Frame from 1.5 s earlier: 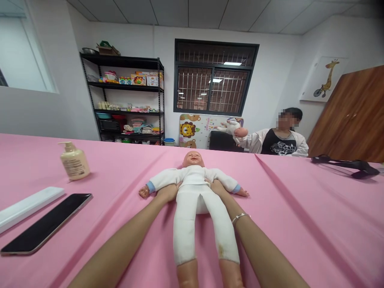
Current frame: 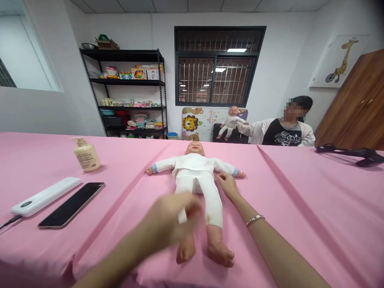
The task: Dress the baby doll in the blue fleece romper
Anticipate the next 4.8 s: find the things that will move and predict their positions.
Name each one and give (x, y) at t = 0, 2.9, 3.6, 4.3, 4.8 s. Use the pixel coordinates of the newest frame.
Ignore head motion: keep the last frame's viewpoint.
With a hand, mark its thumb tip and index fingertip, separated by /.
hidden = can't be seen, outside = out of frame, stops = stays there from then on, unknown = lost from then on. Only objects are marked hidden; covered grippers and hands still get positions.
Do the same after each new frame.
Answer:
baby doll in white top: (194, 172) (194, 172) (194, 172) (195, 160) (194, 161)
blue fleece romper: hidden (197, 250) (198, 223) (198, 206) (194, 209)

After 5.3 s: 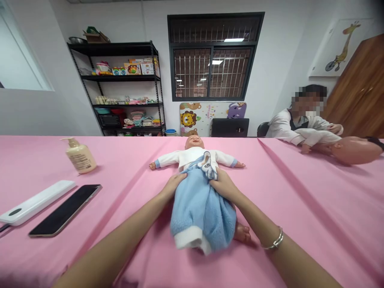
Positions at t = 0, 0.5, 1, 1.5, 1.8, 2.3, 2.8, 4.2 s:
baby doll in white top: (194, 159) (195, 162) (196, 161) (194, 162) (198, 168) (201, 173) hidden (199, 168)
blue fleece romper: (201, 204) (199, 209) (205, 203) (207, 186) (206, 199) (204, 208) (212, 223) (204, 194)
left hand: (188, 174)/(191, 174) (187, 173)/(187, 174) (194, 181)/(187, 190) (186, 183)/(189, 182) (201, 189)/(189, 160) (194, 205)/(203, 205) (208, 214)/(217, 218) unknown
right hand: (213, 181)/(205, 169) (203, 196)/(195, 190) (210, 173)/(208, 169) (224, 163)/(224, 160) (215, 170)/(205, 175) (213, 174)/(208, 171) unknown

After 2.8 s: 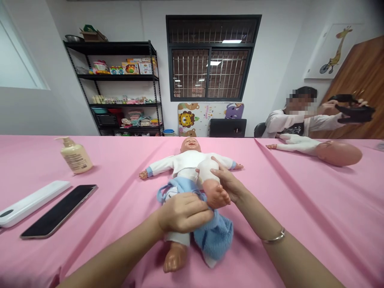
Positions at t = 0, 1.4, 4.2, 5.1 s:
baby doll in white top: hidden (196, 168) (199, 174) (193, 177)
blue fleece romper: (207, 222) (201, 194) (202, 198) (198, 198)

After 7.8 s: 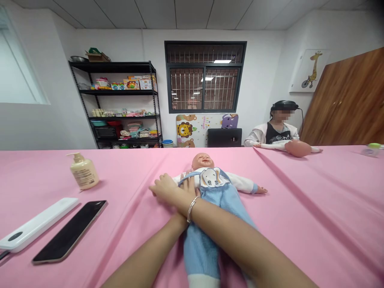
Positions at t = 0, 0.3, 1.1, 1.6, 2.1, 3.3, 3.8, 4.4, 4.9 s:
baby doll in white top: (211, 195) (211, 197) (206, 194) (208, 190) (217, 187) (217, 187) (205, 189) (211, 186) (202, 190)
blue fleece romper: (216, 204) (219, 218) (213, 214) (216, 215) (216, 211) (217, 215) (221, 221) (220, 218) (218, 224)
left hand: (195, 189)/(194, 174) (195, 186)/(197, 170) (188, 179)/(188, 175) (153, 179)/(144, 178) (196, 185)/(189, 192) unknown

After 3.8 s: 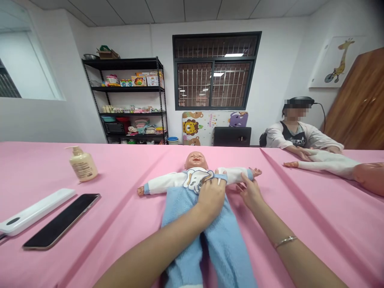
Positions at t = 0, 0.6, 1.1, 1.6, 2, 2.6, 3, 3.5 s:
baby doll in white top: (193, 192) (195, 190) (194, 191) (192, 192) (197, 192) (197, 192) (197, 192) (199, 185)
blue fleece romper: (210, 227) (209, 223) (209, 229) (194, 206) (203, 215) (199, 214) (202, 212) (203, 205)
left hand: (220, 186)/(224, 173) (217, 183)/(217, 174) (225, 194)/(229, 187) (237, 205)/(232, 194) (199, 179)/(195, 179) (179, 181)/(178, 184) (178, 189)/(177, 187) (171, 190)/(175, 190)
right hand: (240, 174)/(243, 171) (222, 185)/(217, 180) (223, 175)/(221, 174) (208, 171)/(205, 169) (223, 180)/(222, 179) (222, 196)/(220, 196) (217, 186)/(219, 185) (230, 193)/(226, 193)

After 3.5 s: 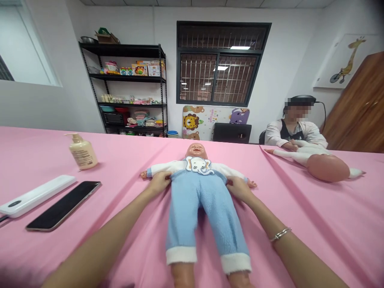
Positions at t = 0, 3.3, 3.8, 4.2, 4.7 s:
baby doll in white top: (199, 178) (180, 172) (196, 174) (207, 175) (212, 176)
blue fleece romper: (201, 197) (181, 192) (198, 196) (210, 199) (213, 202)
right hand: (228, 187)/(224, 187) (195, 153)/(196, 159) unknown

